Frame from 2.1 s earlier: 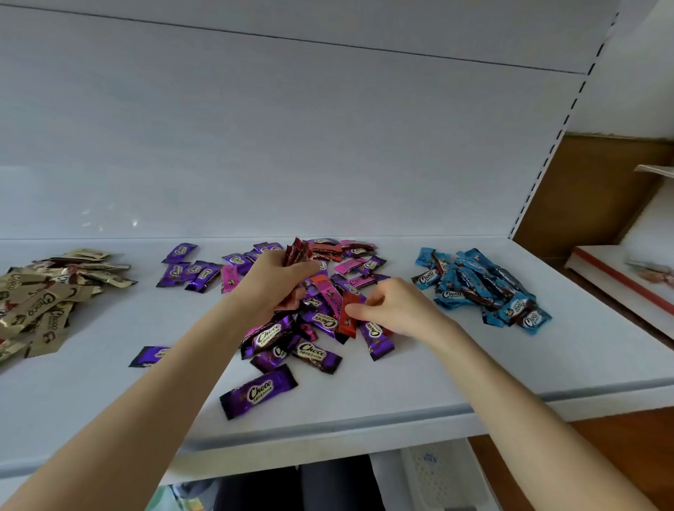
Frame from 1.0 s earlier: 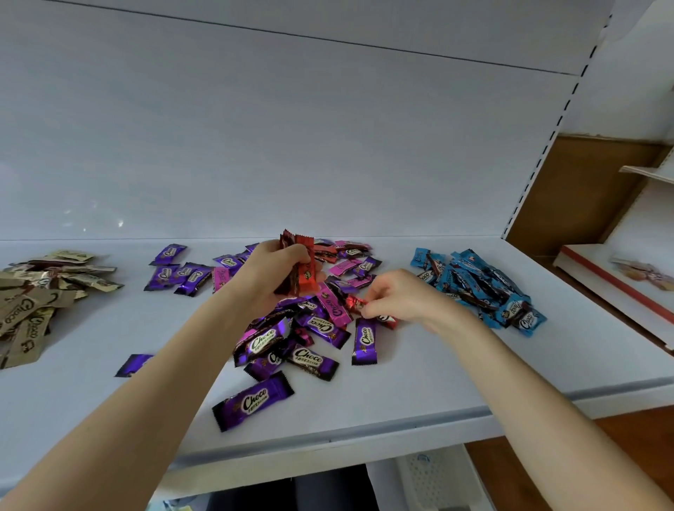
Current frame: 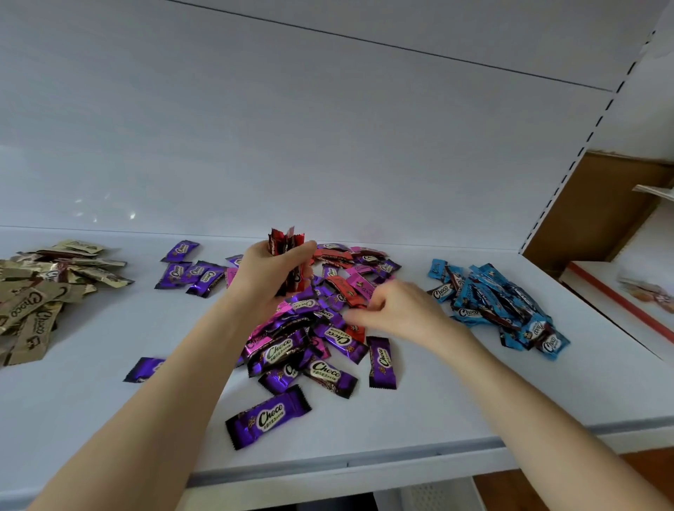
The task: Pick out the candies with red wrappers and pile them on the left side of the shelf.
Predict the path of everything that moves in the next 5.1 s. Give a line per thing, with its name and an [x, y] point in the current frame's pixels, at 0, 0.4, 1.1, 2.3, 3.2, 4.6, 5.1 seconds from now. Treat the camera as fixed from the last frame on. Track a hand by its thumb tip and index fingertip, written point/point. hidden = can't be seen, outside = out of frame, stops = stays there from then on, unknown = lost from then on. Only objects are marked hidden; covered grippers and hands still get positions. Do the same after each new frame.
bunch of red candies: [289, 258] [295, 265] [267, 255] [254, 250] [264, 247] [85, 220] outside
red wrapped candy: [356, 330] [369, 307] hidden hidden hidden hidden hidden
red wrapped candy: [343, 289] [343, 289] [321, 284] hidden hidden hidden hidden
red wrapped candy: hidden hidden hidden [332, 241] [304, 255] hidden hidden
left hand: [313, 246]/[309, 251] [321, 259]/[317, 260] [293, 243]/[285, 241] [274, 239]/[266, 245] [290, 236]/[279, 233] [118, 208]/[108, 202] outside
right hand: [343, 310]/[380, 321] [366, 308]/[366, 302] [318, 281]/[322, 271] [341, 244]/[337, 248] [299, 242]/[291, 249] [188, 258]/[181, 263] outside

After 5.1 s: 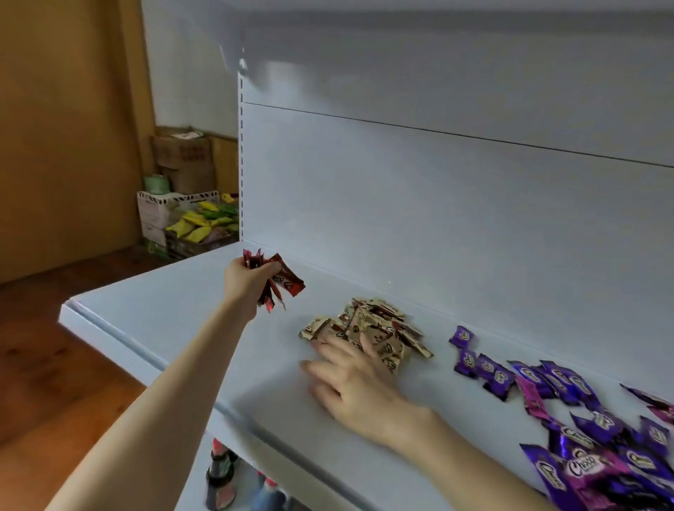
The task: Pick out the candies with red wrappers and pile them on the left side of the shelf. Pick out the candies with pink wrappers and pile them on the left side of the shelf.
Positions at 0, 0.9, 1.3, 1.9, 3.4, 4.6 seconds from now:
bunch of red candies: [270, 277] [275, 277] [288, 277] [275, 277] stops
bunch of pink candies: hidden hidden hidden hidden [570, 436] [543, 394]
left hand: [277, 267]/[271, 271] [294, 272]/[273, 256] [297, 270]/[296, 255] [301, 301]/[298, 303] [561, 449]/[566, 448] [541, 397]/[526, 393]
right hand: [309, 382]/[301, 372] [307, 365]/[309, 363] [306, 367]/[308, 363] [343, 388]/[342, 391] outside outside

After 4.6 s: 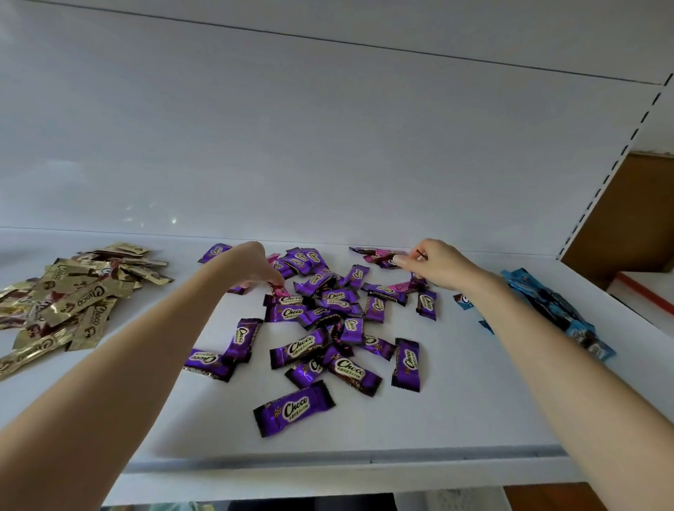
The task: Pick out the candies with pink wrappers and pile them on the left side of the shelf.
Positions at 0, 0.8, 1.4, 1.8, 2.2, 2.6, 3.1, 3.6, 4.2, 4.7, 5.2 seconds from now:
bunch of pink candies: [274, 276] [287, 240] [286, 239] [287, 239] [276, 234] [287, 238] [321, 244] [180, 244] outside outside outside
small bunch of pink candies: [413, 263] [408, 243] [386, 248] [404, 232] [381, 248] [375, 236] [341, 244] hidden hidden hidden hidden
left hand: [278, 280]/[254, 281] [294, 237]/[294, 243] [309, 254]/[303, 259] [309, 250]/[305, 259] [298, 248]/[293, 257] [315, 249]/[314, 255] [352, 266]/[342, 249] [225, 264]/[226, 258] outside outside outside
right hand: [391, 257]/[414, 270] [401, 232]/[413, 244] [376, 257]/[395, 256] [392, 222]/[394, 228] [371, 260]/[389, 258] [361, 227]/[362, 234] [346, 196]/[301, 238] [258, 258]/[249, 264] outside outside outside

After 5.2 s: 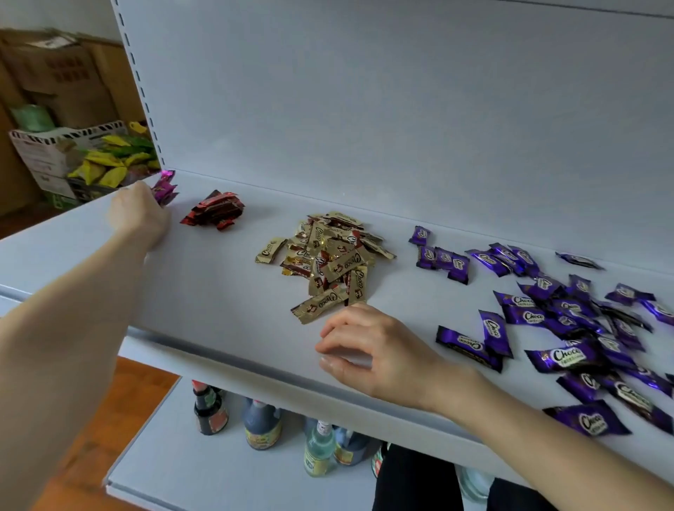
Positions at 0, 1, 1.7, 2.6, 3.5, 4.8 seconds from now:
bunch of pink candies: [163, 189] [178, 193] [184, 197] [174, 198] [147, 196] [147, 196]
pile of purple candies: [563, 321] [563, 321] [563, 321] [563, 321] [563, 321] [545, 309]
left hand: [158, 207]/[145, 206] [170, 203]/[161, 189] [159, 202]/[154, 190] [158, 207]/[159, 208] [399, 306]/[396, 305] [568, 324]/[546, 309]
right hand: [320, 352]/[316, 345] [259, 359]/[260, 348] [180, 325]/[190, 318] [181, 322]/[191, 313] [483, 360]/[475, 353] [629, 327]/[626, 339]

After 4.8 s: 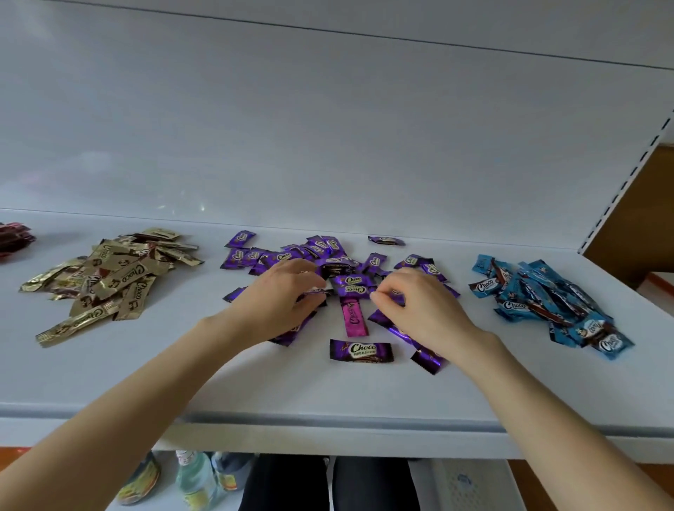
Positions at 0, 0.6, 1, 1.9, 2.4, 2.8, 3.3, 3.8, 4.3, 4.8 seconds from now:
pink wrapped candy: [353, 316] [351, 320] [293, 240] [258, 242] [253, 249] [268, 260] [268, 241] [270, 251] [279, 256] [239, 307]
pile of purple candies: [342, 287] [357, 289] [336, 292] [332, 293] [332, 293] [332, 293] [331, 293] [326, 293] [331, 288] [326, 277]
left hand: [326, 295]/[325, 286] [359, 327]/[347, 312] [298, 241]/[294, 237] [254, 242]/[256, 241] [265, 251]/[252, 244] [283, 259]/[264, 262] [283, 235]/[270, 238] [284, 247]/[270, 252] [293, 257]/[284, 252] [264, 312]/[246, 278]
right hand: [372, 288]/[379, 299] [401, 288]/[400, 284] [355, 295]/[357, 296] [350, 250]/[347, 249] [361, 255]/[374, 263] [405, 234]/[406, 239] [378, 238]/[373, 240] [370, 238]/[374, 236] [363, 264]/[359, 245] [309, 310]/[322, 276]

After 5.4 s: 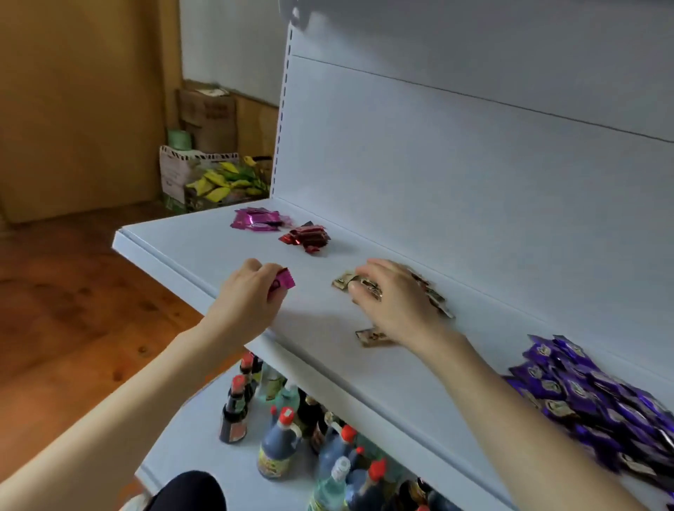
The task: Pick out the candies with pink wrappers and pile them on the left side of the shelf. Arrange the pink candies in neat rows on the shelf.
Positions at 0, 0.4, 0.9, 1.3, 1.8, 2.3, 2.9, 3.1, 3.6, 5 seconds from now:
bunch of pink candies: [259, 219] [259, 219] [259, 219] [259, 219] [259, 219] [259, 219] [259, 219] [259, 219] [259, 219] [276, 211]
pink wrapped candy: [281, 280] [256, 250] [237, 248] [237, 251] [236, 252] [221, 225] [230, 194] [242, 193] [255, 199] [271, 187]
left hand: [286, 279]/[285, 270] [261, 248]/[264, 238] [239, 240]/[250, 237] [238, 238]/[251, 236] [236, 241]/[246, 240] [227, 227]/[225, 222] [230, 196]/[234, 190] [237, 189]/[247, 185] [250, 191]/[262, 192] [277, 188]/[281, 191]
right hand: [353, 278]/[355, 266] [302, 259]/[309, 245] [255, 257]/[261, 252] [252, 262]/[259, 257] [259, 268]/[265, 278] [253, 268]/[257, 266] [261, 207]/[259, 216] [253, 200]/[265, 200] [247, 195]/[259, 215] [292, 183]/[292, 184]

